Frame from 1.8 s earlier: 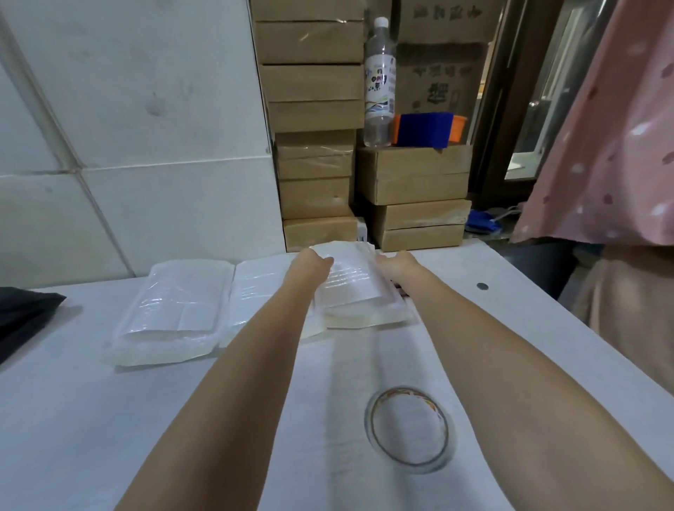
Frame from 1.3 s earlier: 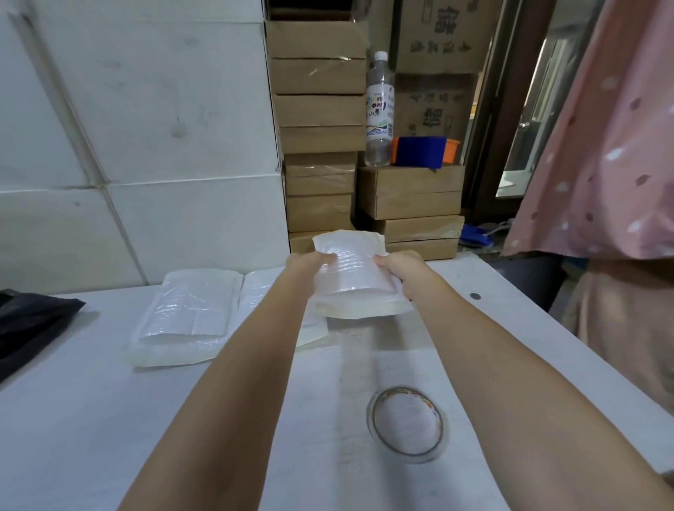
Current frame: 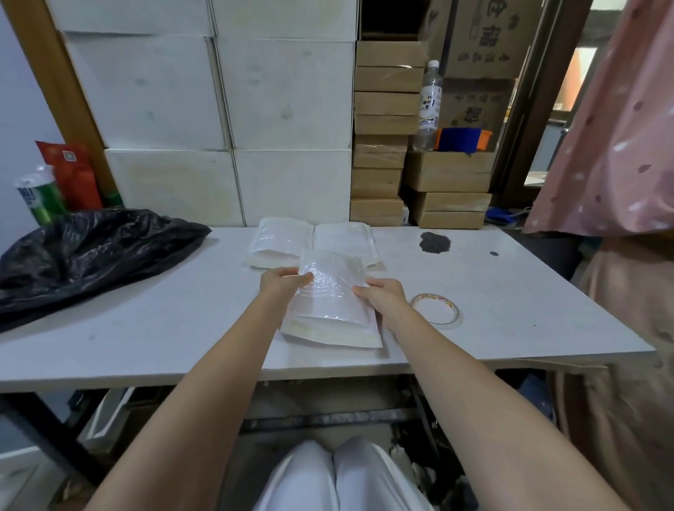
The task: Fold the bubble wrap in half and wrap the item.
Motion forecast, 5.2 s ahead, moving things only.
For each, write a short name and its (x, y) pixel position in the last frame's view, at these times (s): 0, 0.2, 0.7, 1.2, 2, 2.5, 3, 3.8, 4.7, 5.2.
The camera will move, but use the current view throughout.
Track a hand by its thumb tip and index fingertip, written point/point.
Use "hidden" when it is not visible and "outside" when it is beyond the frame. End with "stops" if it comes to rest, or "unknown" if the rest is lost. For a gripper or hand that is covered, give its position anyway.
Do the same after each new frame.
white bubble wrap pouch: (332, 299) (333, 305) (333, 309) (336, 288) (334, 276) (336, 279) (323, 283) (334, 277) (342, 283) (331, 284)
left hand: (313, 276)/(303, 272) (313, 286)/(300, 285) (287, 314)/(310, 278) (306, 304)/(318, 291) (308, 266)/(302, 285) (304, 269)/(298, 286) (309, 268)/(297, 284) (339, 285)/(330, 263) (329, 274)/(324, 266) (314, 264)/(293, 274)
right hand: (353, 288)/(367, 282) (352, 293)/(367, 286) (379, 306)/(359, 281) (375, 303)/(357, 293) (359, 271)/(371, 289) (360, 273)/(385, 260) (331, 285)/(329, 264) (342, 282)/(338, 258) (355, 270)/(372, 256) (351, 277)/(352, 275)

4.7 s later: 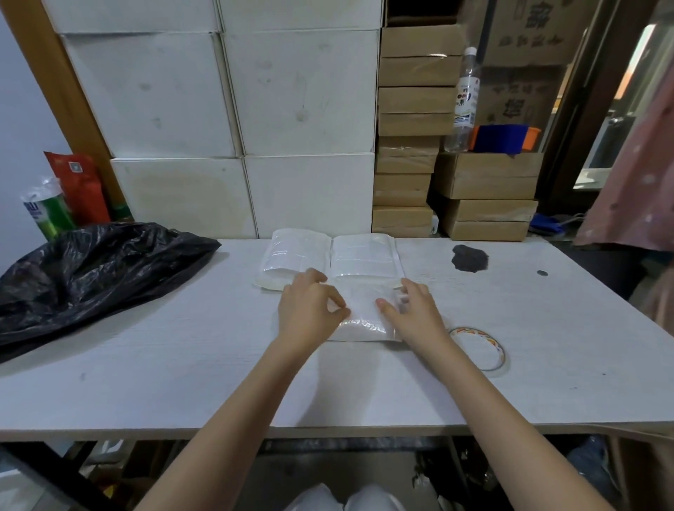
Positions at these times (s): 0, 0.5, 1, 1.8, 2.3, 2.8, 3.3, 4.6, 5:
white bubble wrap pouch: (362, 314) (349, 313) (349, 312) (350, 311) (352, 326) (352, 326) (349, 325) (366, 323) (370, 326)
left hand: (347, 305)/(342, 294) (330, 291)/(306, 300) (323, 299)/(319, 302) (325, 314)/(320, 306) (312, 315)/(324, 310) (325, 316)/(325, 304) (328, 318)/(325, 306) (364, 334)/(347, 294) (367, 329)/(362, 303)
right hand: (378, 299)/(397, 281) (373, 306)/(374, 303) (379, 307)/(375, 299) (379, 310)/(374, 306) (388, 318)/(378, 313) (386, 320)/(379, 311) (368, 284)/(361, 265) (401, 310)/(399, 290) (449, 364)/(452, 357)

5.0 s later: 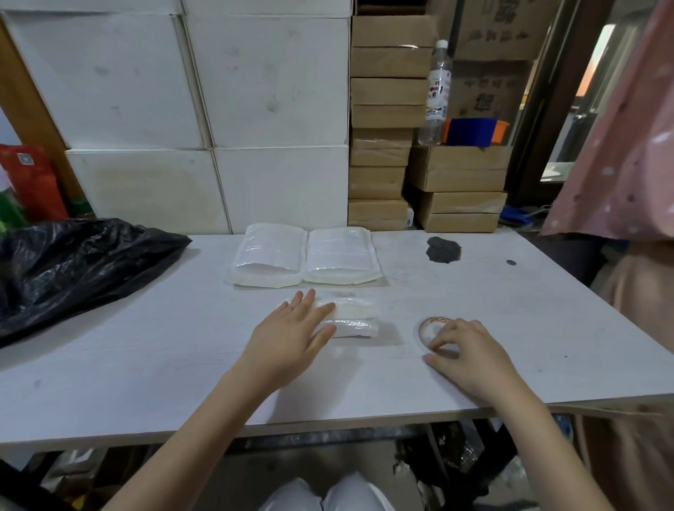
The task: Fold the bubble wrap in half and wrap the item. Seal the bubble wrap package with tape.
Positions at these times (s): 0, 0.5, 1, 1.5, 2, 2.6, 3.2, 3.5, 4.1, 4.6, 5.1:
white bubble wrap pouch: (343, 318) (348, 315) (316, 321) stops
roll of double-sided tape: (442, 336) (363, 252) (328, 275) (324, 276) (326, 276) (327, 281) (376, 308) (370, 314) (361, 313) (362, 321) (361, 324)
left hand: (341, 322)/(336, 297) (333, 305)/(330, 296) (313, 279)/(312, 266) (321, 287)/(318, 269) (320, 282)/(315, 276) (297, 295)/(294, 299) (301, 294)/(297, 302) (296, 295)/(296, 301) (277, 311)/(275, 314) (280, 312)/(265, 310) (298, 309)/(270, 298)
right hand: (422, 354)/(425, 346) (370, 285)/(367, 280) (338, 305)/(332, 299) (333, 303)/(329, 300) (332, 305)/(328, 304) (333, 295)/(333, 300) (326, 295)/(338, 304) (321, 308)/(337, 314) (309, 313)/(340, 313) (310, 320)/(337, 310) (310, 319)/(337, 311)

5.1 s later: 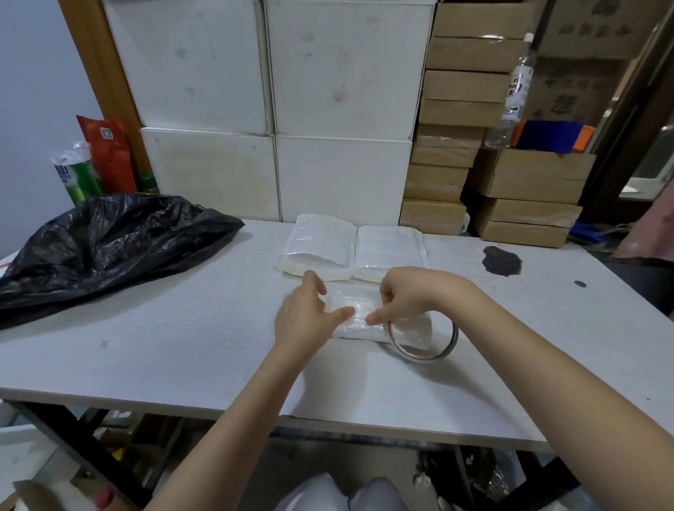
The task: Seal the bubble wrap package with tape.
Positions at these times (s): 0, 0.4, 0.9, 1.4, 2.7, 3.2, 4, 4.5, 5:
white bubble wrap pouch: (366, 318) (381, 322) (391, 322) (397, 323) (375, 320) (378, 319) (375, 319) (374, 319) (380, 320)
roll of double-sided tape: (421, 331) (427, 339) (461, 333) hidden (455, 340) (459, 331) (454, 331) (483, 338) (483, 338)
left hand: (351, 306)/(324, 291) (346, 306)/(371, 301) (339, 340)/(354, 340) (371, 310)/(359, 313) (436, 317)/(436, 320) (437, 311)/(439, 319) (432, 303)/(438, 297) (407, 314)/(428, 295) (316, 276)/(319, 270)
right hand: (363, 318)/(392, 313) (386, 300)/(411, 298) (411, 299)/(439, 297) (415, 307)/(437, 309) (441, 318)/(439, 324) (446, 314)/(444, 314) (459, 334)/(457, 321) (432, 305)/(440, 323) (423, 318)/(431, 316)

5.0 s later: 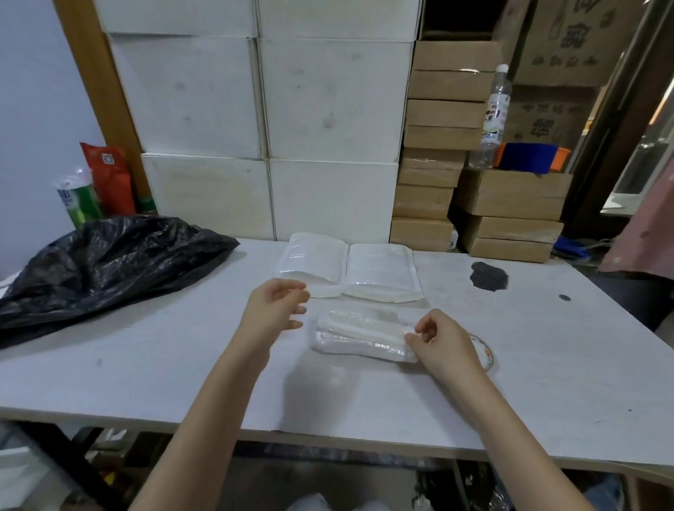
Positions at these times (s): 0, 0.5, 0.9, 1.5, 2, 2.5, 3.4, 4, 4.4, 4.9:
white bubble wrap pouch: (366, 335) (351, 333) (361, 337) (354, 339) (354, 339) (363, 337) (359, 337) (354, 337) (360, 340) (369, 336)
white tape backing strip: hidden hidden hidden hidden hidden hidden hidden hidden (349, 308) (381, 311)
left hand: (304, 293)/(308, 288) (319, 328)/(324, 332) (317, 329)/(321, 330) (321, 326)/(323, 329) (323, 321)/(327, 327) (324, 328)/(317, 339) (319, 331)/(324, 328) (313, 328)/(321, 332) (327, 337)/(342, 312) (338, 346)/(343, 330)
right hand: (409, 333)/(417, 331) (371, 318)/(367, 313) (317, 317)/(317, 318) (330, 323)/(325, 326) (326, 323)/(324, 322) (325, 328)/(322, 326) (321, 322)/(323, 326) (333, 309)/(337, 317) (356, 303)/(354, 306) (394, 289)/(392, 292)

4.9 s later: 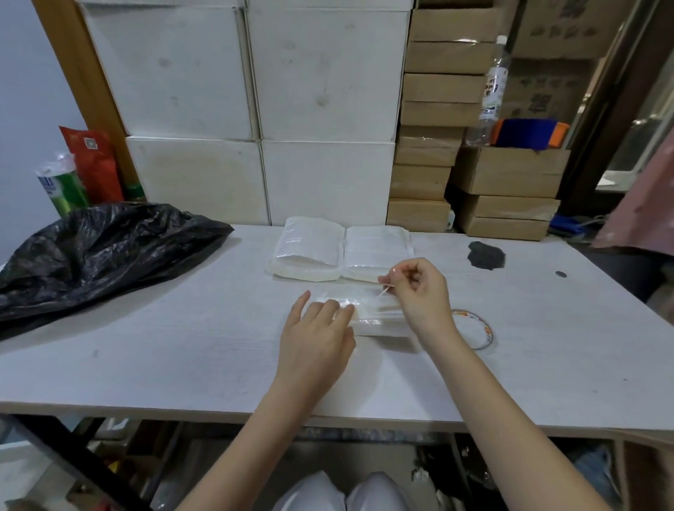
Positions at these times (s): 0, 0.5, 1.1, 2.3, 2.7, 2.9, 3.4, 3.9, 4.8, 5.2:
white tape backing strip: (383, 292) (436, 311) (444, 292) (205, 322) stops
left hand: (340, 328)/(345, 312) (357, 320)/(361, 311) (367, 305)/(365, 303) (218, 296)/(206, 302) (213, 285)/(192, 281) (321, 319)/(316, 258) (329, 294)/(334, 296) (320, 285)/(319, 307) (313, 301)/(305, 317) (315, 304)/(316, 315)
right hand: (395, 269)/(393, 272) (463, 281)/(461, 282) (444, 247)/(436, 248) (364, 301)/(348, 300) (367, 295)/(349, 300) (375, 291)/(351, 298) (406, 308)/(407, 274) (409, 290)/(408, 305) (398, 301)/(405, 314) (351, 277)/(358, 255)

